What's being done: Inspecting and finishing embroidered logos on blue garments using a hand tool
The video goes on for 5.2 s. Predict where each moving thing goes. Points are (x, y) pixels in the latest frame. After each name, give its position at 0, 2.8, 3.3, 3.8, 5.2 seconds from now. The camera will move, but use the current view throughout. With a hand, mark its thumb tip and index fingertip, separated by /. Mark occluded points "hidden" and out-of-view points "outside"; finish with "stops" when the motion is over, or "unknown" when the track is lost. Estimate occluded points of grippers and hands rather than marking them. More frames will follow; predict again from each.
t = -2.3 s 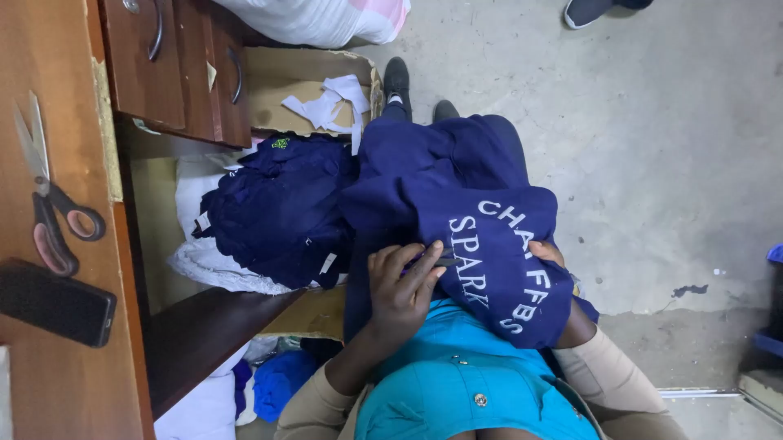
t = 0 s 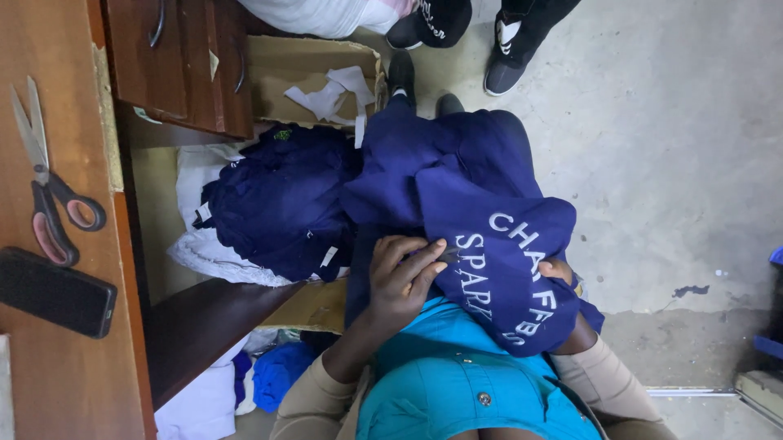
purple thread snips: (443, 255) (441, 257) (436, 264) hidden (487, 321)
navy garment with white embroidered lettering: hidden hidden hidden (463, 230) (510, 279)
navy garment with white embroidered lettering: (284, 202) (284, 202) (284, 202) (284, 202) (311, 208)
left hand: (445, 262)/(446, 242) (442, 261)/(444, 248) (455, 278)/(455, 253) (360, 218)/(366, 197) (501, 345)/(505, 337)

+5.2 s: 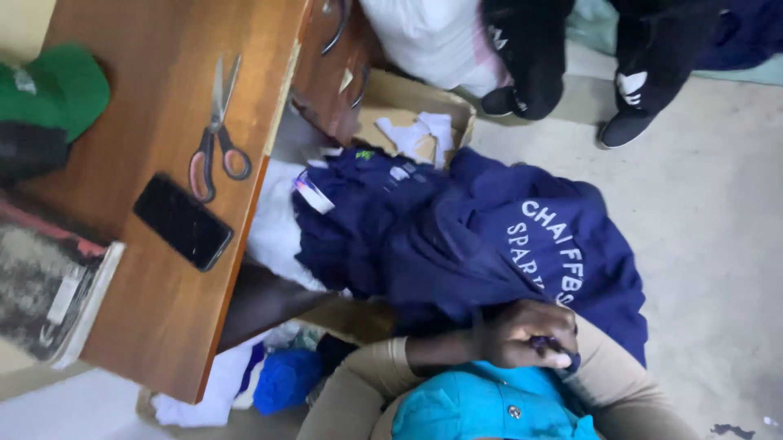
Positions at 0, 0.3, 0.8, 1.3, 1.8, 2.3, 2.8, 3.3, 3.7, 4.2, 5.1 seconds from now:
purple thread snips: (547, 346) (495, 305) (441, 261) (457, 260) (486, 259) (474, 251) (487, 251) (507, 287) (512, 287) stops
navy garment with white embroidered lettering: (379, 226) (506, 253) (477, 255) (481, 242) (539, 276) (518, 286) (529, 287) (522, 282) (515, 278) stops
left hand: (558, 371)/(563, 364) (499, 346)/(515, 345) (459, 263)/(435, 240) (411, 219)/(406, 224) (515, 266)/(525, 256) (481, 239)/(497, 219) (484, 237)/(496, 215) (518, 287)/(509, 242) (520, 301)/(524, 268) stops
right hand: (466, 240)/(454, 245) (507, 278)/(500, 272) (574, 272)/(560, 282) (536, 207)/(545, 197) (626, 316)/(631, 292) (518, 306)/(520, 275) (552, 292)/(549, 287) (559, 281)/(562, 276) (559, 297)/(553, 287) (557, 302)/(553, 292) (556, 303)/(551, 293)

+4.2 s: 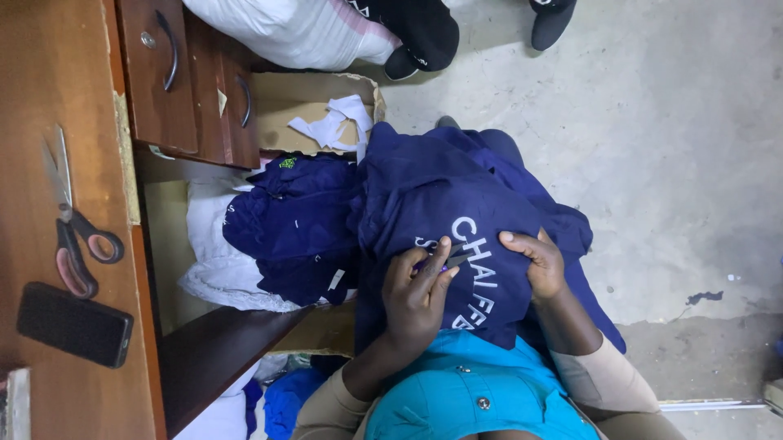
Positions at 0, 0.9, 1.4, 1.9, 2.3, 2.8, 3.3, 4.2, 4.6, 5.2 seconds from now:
purple thread snips: (443, 259) (443, 260) (444, 263) (440, 260) (439, 260) (421, 250) (443, 252) (447, 255) stops
left hand: (457, 267)/(449, 241) (455, 268)/(448, 243) (459, 268)/(452, 242) (454, 263)/(454, 243) (451, 263)/(450, 243) (440, 251)/(435, 224) (447, 261)/(445, 237) (450, 266)/(451, 240) stops
right hand: (508, 251)/(501, 242) (507, 252)/(500, 244) (508, 254)/(500, 246) (508, 252)/(500, 245) (502, 256)/(498, 246) (479, 247)/(478, 231) (490, 231)/(498, 223) (493, 228)/(503, 226) (493, 232)/(503, 230) (494, 233)/(501, 232)

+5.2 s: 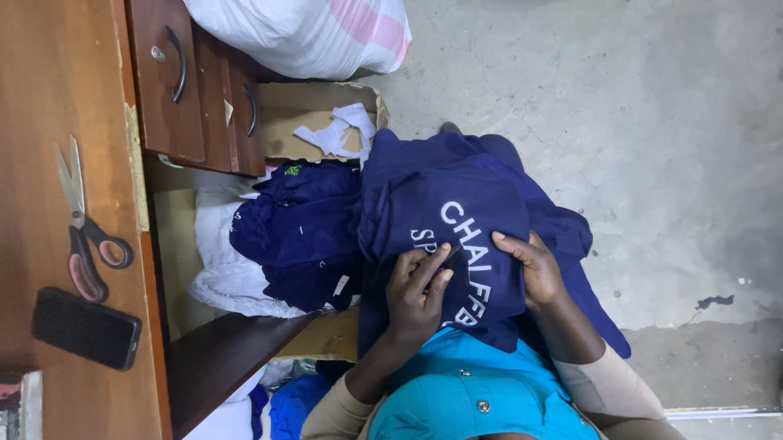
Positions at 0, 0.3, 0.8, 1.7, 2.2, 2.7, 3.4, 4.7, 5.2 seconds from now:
left hand: (449, 269)/(450, 245) (450, 269)/(451, 244) (450, 269)/(451, 245) (454, 265)/(454, 242) (448, 263)/(449, 244) (459, 275)/(462, 252) stops
right hand: (495, 235)/(503, 235) (495, 235)/(504, 235) (496, 235)/(504, 235) (497, 236)/(504, 234) (496, 241)/(506, 239) (500, 229)/(500, 230) (499, 223)/(496, 225) stops

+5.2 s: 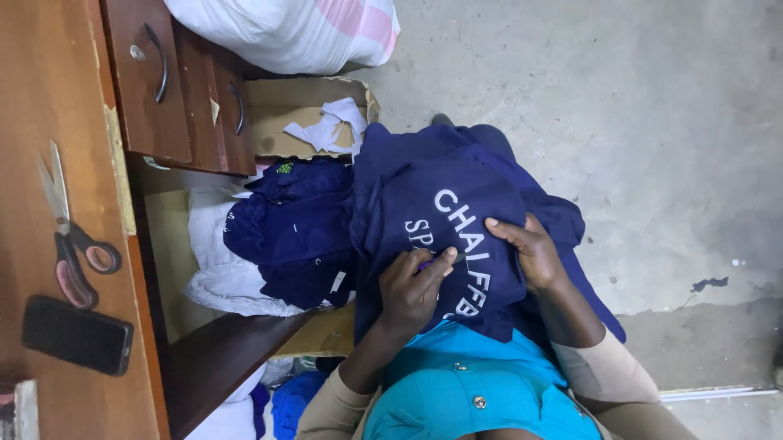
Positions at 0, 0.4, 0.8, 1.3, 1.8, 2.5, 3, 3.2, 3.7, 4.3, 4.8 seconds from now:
purple thread snips: (444, 264) (431, 244) (447, 256) (450, 254) (455, 260) (449, 254) (449, 250) (447, 248) (456, 262) stops
left hand: (451, 265)/(456, 248) (446, 249)/(443, 224) (455, 265)/(456, 241) (457, 263)/(458, 239) (458, 266)/(459, 243) (455, 256)/(458, 240) (455, 256)/(455, 235) (453, 255)/(456, 234) (458, 262)/(463, 240) (465, 272)/(472, 249) (463, 274)/(465, 252)
right hand: (490, 221)/(486, 218) (480, 249)/(476, 232) (499, 225)/(493, 225) (496, 226)/(488, 228) (497, 224)/(490, 225) (494, 230)/(487, 232) (493, 235)/(489, 233) (493, 235)/(490, 229) (490, 229)/(488, 220) (486, 232)/(487, 219) (483, 232)/(483, 220)

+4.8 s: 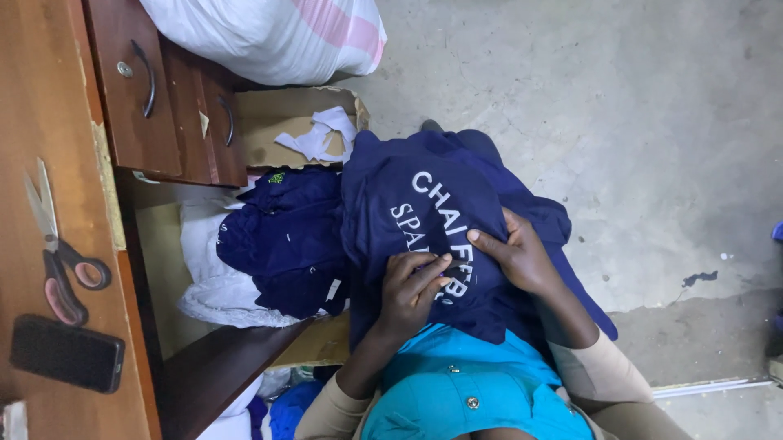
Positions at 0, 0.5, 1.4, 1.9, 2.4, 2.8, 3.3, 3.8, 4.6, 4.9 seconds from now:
purple thread snips: (443, 270) (443, 272) (436, 269) (437, 268) (437, 268) (407, 278) (417, 306) (449, 322) (440, 264) (436, 261)
left hand: (450, 278)/(452, 255) (451, 279)/(452, 257) (442, 273)/(443, 254) (440, 274)/(441, 255) (444, 271)/(446, 257) (435, 289)/(418, 250) (443, 310)/(436, 284) (465, 321)/(470, 293) (448, 274)/(452, 241) (447, 274)/(460, 251)
right hand: (468, 236)/(468, 224) (465, 237)/(463, 223) (461, 237)/(459, 224) (462, 239)/(462, 229) (463, 238)/(459, 224) (473, 267)/(473, 201) (512, 229)/(470, 181) (499, 250)/(484, 234) (491, 255)/(493, 248) (490, 258)/(490, 249)

